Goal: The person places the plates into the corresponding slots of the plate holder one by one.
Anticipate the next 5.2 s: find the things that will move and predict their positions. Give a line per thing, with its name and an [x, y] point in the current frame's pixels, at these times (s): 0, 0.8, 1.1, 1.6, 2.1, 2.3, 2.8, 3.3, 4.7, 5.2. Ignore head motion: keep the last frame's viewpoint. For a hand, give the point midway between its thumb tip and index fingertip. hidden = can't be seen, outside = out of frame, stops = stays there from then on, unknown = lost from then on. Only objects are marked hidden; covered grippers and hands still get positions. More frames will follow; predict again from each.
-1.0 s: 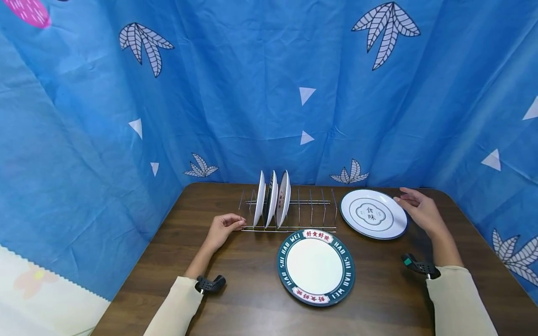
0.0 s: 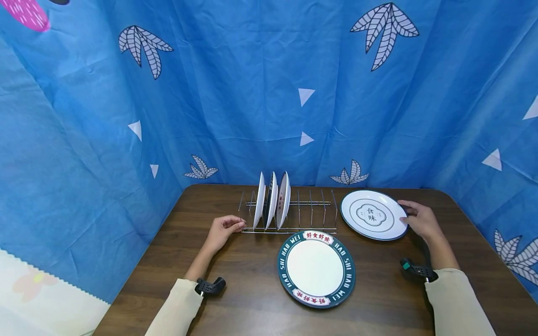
white plate with Chinese characters in the center: [374, 215] [370, 215] [368, 214] [367, 212] [372, 209] [375, 204] [379, 194] [374, 187] [345, 191] [338, 194]
right hand: [404, 211] [395, 211] [392, 206] [393, 197] [396, 195] [400, 190] [408, 180] [407, 174] [374, 177] [364, 179]

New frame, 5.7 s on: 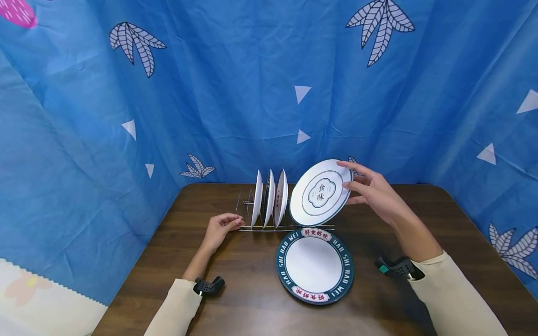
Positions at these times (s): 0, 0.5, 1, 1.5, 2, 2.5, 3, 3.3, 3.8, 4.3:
white plate with Chinese characters in the center: [321, 193] [306, 190] [298, 191] [293, 195] stops
right hand: [341, 173] [315, 169] [299, 165] [289, 173] [290, 175] [306, 188] [323, 220] [329, 225] [330, 233] [330, 242]

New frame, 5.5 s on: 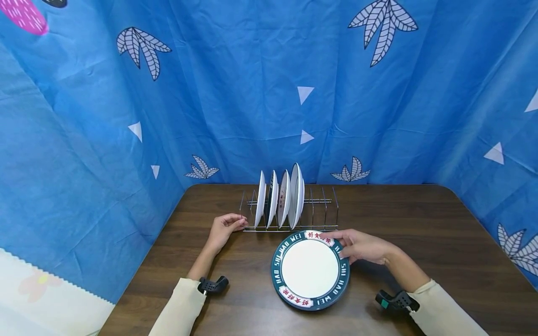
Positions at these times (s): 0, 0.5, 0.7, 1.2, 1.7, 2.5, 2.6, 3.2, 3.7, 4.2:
large green-rimmed plate with lettering: [310, 270] [309, 270] [309, 270] [313, 268] [320, 263] [342, 238] [345, 234] [352, 205] [340, 190] [325, 190]
right hand: [328, 247] [325, 243] [325, 241] [326, 236] [336, 228] [369, 205] [374, 202] [381, 176] [360, 163] [335, 166]

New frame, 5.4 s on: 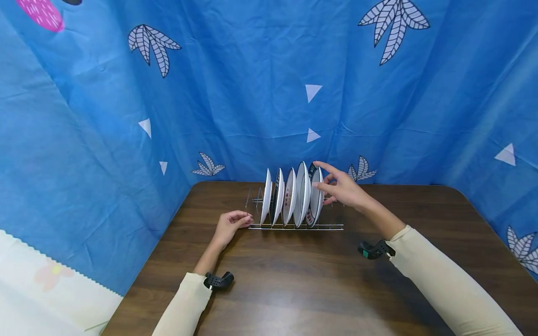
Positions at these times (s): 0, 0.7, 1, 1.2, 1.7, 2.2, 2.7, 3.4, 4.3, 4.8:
white plate with Chinese characters in the center: [302, 194] [302, 194] [302, 194] [302, 194] [302, 194] [306, 194] [312, 193] [314, 192] stops
large green-rimmed plate with lettering: [315, 195] [315, 194] [315, 194] [315, 194] [315, 194] [319, 193] [325, 190] [327, 188] stops
left hand: [248, 218] [248, 218] [248, 218] [248, 218] [248, 217] [252, 224] [261, 234] [243, 205] [249, 208] [253, 213]
right hand: [314, 174] [324, 178] [339, 180] [342, 186] [341, 201] [343, 200] [346, 195] [350, 177] [334, 186] [340, 183]

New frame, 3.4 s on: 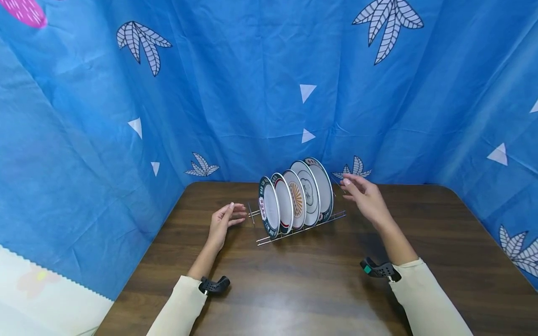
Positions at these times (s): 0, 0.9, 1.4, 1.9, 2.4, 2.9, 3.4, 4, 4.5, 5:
large green-rimmed plate with lettering: [321, 189] [321, 188] [319, 187] [320, 186] [321, 187] [321, 187] [319, 186] [313, 183] [312, 182] [307, 181]
left hand: [237, 207] [242, 209] [246, 215] [244, 214] [242, 191] [259, 181] [260, 186] [260, 192] [264, 184] [265, 189]
right hand: [345, 178] [328, 187] [334, 184] [337, 185] [357, 182] [332, 209] [328, 209] [337, 204] [327, 207] [328, 207]

